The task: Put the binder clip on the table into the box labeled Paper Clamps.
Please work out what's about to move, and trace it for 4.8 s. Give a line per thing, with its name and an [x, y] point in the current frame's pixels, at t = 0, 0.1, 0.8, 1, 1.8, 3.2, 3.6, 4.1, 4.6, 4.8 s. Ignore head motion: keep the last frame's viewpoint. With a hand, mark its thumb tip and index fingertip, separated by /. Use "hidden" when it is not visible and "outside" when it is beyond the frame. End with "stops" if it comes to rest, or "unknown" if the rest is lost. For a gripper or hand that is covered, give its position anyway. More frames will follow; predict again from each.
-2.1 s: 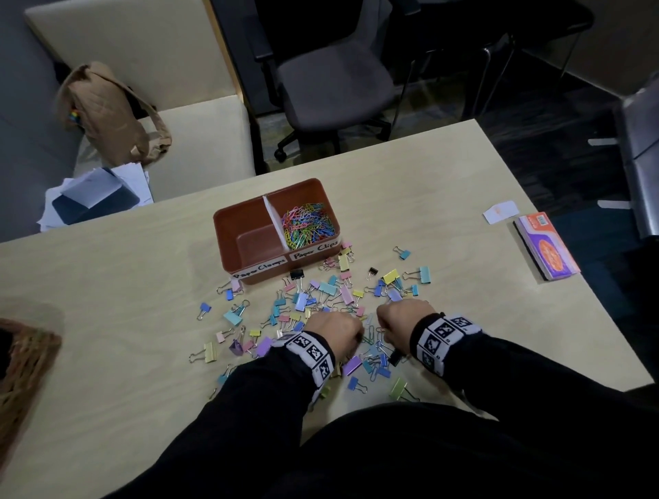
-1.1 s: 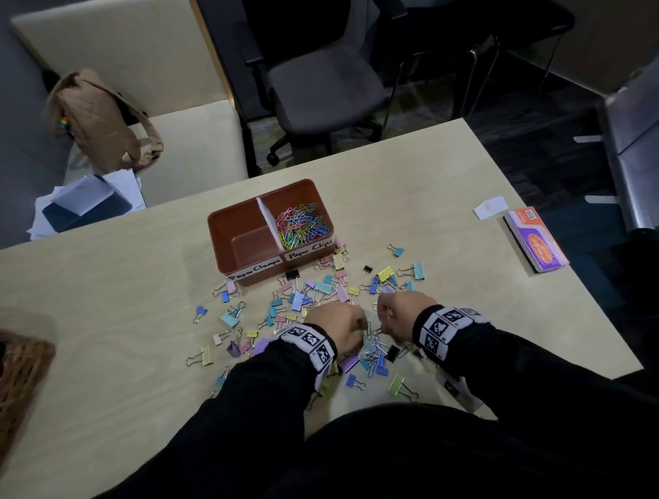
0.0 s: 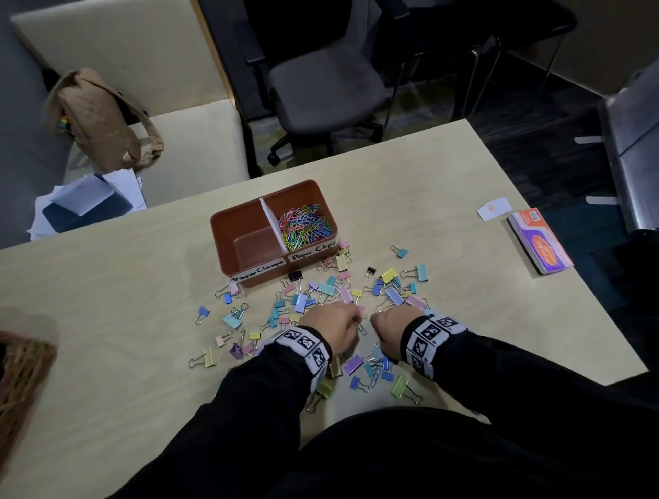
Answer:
bunch of colored paper clips: hidden hidden [328, 287] [295, 249] hidden hidden hidden hidden hidden hidden
left hand: [354, 315]/[360, 313] [360, 322]/[366, 320] [325, 266]/[330, 275] [297, 231]/[312, 235] [305, 240]/[317, 240] [328, 300]/[335, 307] [337, 315]/[342, 315] [344, 315]/[339, 319] [353, 311]/[365, 318] [351, 283]/[360, 305]
right hand: [386, 336]/[383, 328] [387, 333]/[386, 329] [385, 277]/[383, 278] [352, 226]/[355, 235] [344, 236]/[342, 243] [373, 323]/[365, 319] [388, 317]/[376, 311] [381, 325]/[374, 314] [430, 305]/[414, 308] [406, 316]/[406, 319]

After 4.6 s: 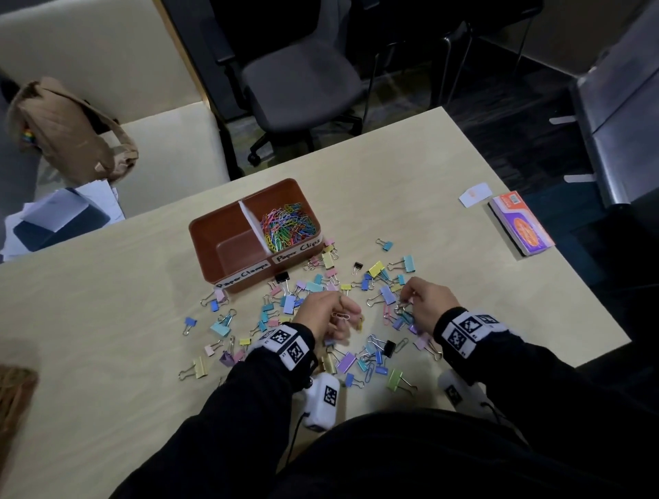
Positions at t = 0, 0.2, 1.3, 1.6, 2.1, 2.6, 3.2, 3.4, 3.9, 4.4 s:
black binder clip: [388, 348] [388, 348] [388, 348] [388, 348] [388, 348] [387, 350] [347, 316] stops
left hand: [342, 308]/[355, 314] [338, 280]/[348, 301] [344, 304]/[343, 326] [340, 314]/[353, 323] [372, 348]/[375, 331] [372, 356]/[368, 352] [337, 322]/[342, 319] [385, 347]/[379, 326] [377, 345]/[381, 337] [351, 311]/[354, 306]
right hand: [419, 296]/[402, 300] [396, 309]/[396, 312] [399, 284]/[401, 286] [421, 278]/[424, 272] [420, 309]/[412, 311] [403, 346]/[400, 341] [400, 329]/[402, 330] [409, 313]/[409, 312] [417, 326]/[406, 335] [409, 322]/[409, 331]

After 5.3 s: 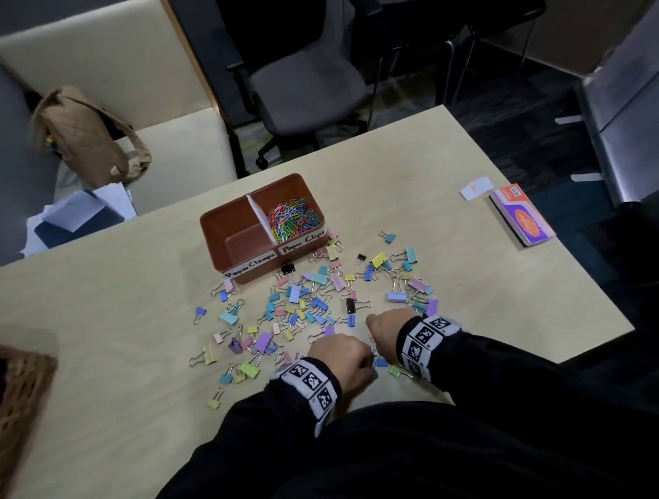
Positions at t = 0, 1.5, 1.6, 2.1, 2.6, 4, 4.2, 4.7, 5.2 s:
pink paper clip: hidden [438, 318] [441, 320] [442, 300] [427, 303] [420, 305] [427, 304] [445, 302] [464, 299]
left hand: [376, 363]/[363, 359] [354, 326]/[356, 327] [356, 328]/[356, 329] [352, 325]/[353, 331] [358, 322]/[380, 305] [379, 296]/[379, 293] [380, 295]/[373, 294] [350, 266]/[343, 257] [419, 337]/[414, 322]
right hand: [382, 339]/[378, 329] [440, 318]/[419, 317] [441, 318]/[421, 320] [444, 300]/[430, 298] [425, 302]/[424, 304] [426, 307]/[420, 304] [423, 298]/[422, 292] [413, 306]/[417, 306] [462, 319]/[460, 306]

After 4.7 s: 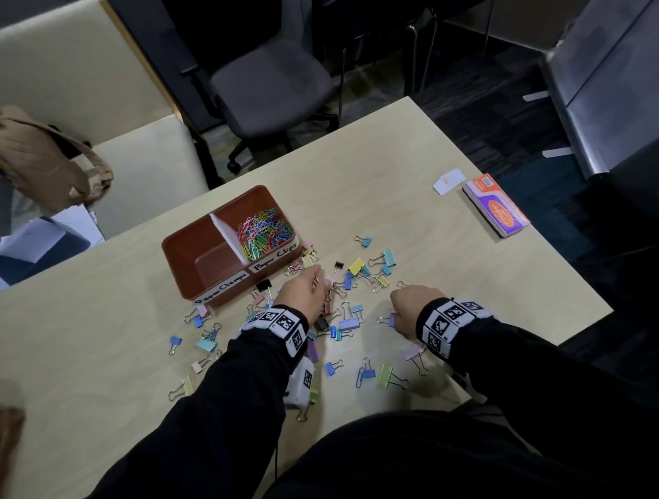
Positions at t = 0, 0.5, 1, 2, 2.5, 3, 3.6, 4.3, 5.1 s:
pink paper clip: [426, 304] [446, 301] hidden hidden hidden hidden hidden hidden hidden
left hand: [328, 277]/[320, 267] [403, 345]/[397, 329] [399, 343]/[404, 327] [342, 363]/[329, 365] [355, 368]/[351, 363] [341, 355]/[333, 357] [244, 267]/[253, 270] [245, 237]/[251, 220] [230, 397]/[235, 392]
right hand: [395, 312]/[400, 310] [445, 321]/[442, 308] [431, 338]/[428, 335] [382, 322]/[391, 329] [388, 296]/[383, 307] [317, 243]/[317, 247] [294, 222]/[280, 220] [379, 308]/[372, 305] [308, 382]/[284, 384]

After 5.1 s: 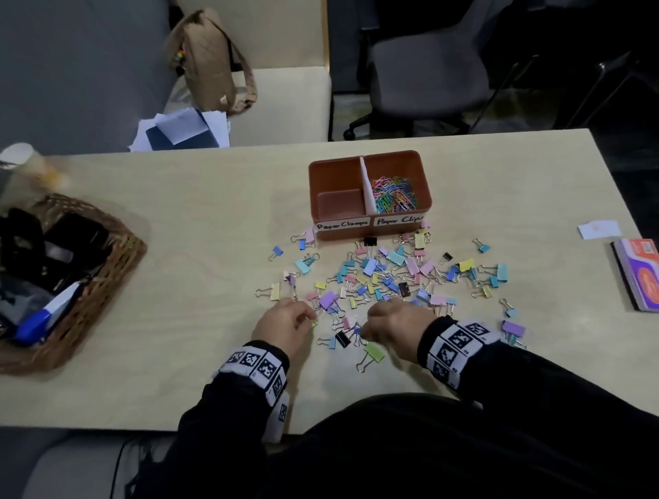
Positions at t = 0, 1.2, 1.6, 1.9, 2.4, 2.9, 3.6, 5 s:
purple binder clip: [405, 312] [405, 312] [400, 306] [389, 311] stops
left hand: [309, 317]/[314, 316] [396, 327]/[395, 315] [383, 307]/[384, 307] [378, 291]/[377, 292] [378, 291]/[374, 297] [307, 273]/[308, 267] [271, 297]/[276, 289] [314, 295]/[315, 271]
right hand: [380, 341]/[359, 331] [430, 296]/[439, 290] [408, 313]/[393, 299] [402, 306]/[390, 290] [385, 305]/[382, 293] [406, 198]/[402, 185] [374, 320]/[355, 283] [475, 303]/[484, 269]

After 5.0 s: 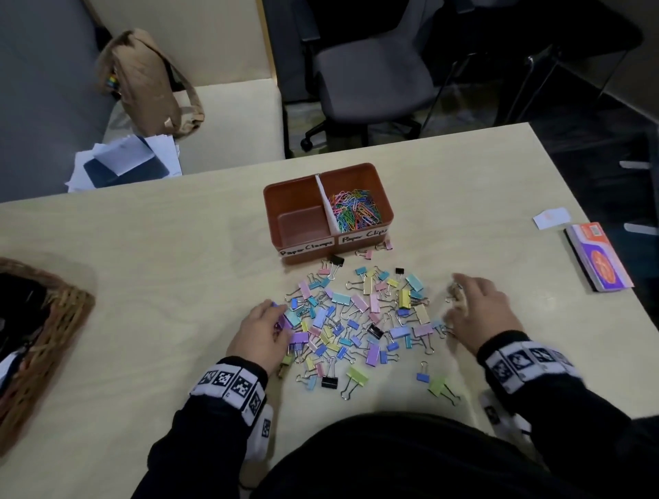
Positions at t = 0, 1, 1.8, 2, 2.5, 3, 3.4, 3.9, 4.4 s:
purple binder clip: [373, 354] [364, 370] [347, 286] [343, 267] [335, 225] [291, 208] stops
left hand: [288, 325]/[285, 299] [307, 366]/[307, 353] [306, 287]/[300, 284] [287, 236]/[292, 233] [306, 277]/[310, 257] [306, 281]/[307, 275] [294, 293]/[302, 285] [288, 303]/[291, 281] [280, 283]/[280, 284]
right hand: [450, 310]/[453, 273] [371, 367]/[361, 352] [369, 386]/[358, 371] [357, 361]/[350, 358] [329, 234]/[318, 217] [379, 291]/[362, 277] [377, 301]/[368, 284] [382, 308]/[362, 293] [375, 291]/[371, 289]

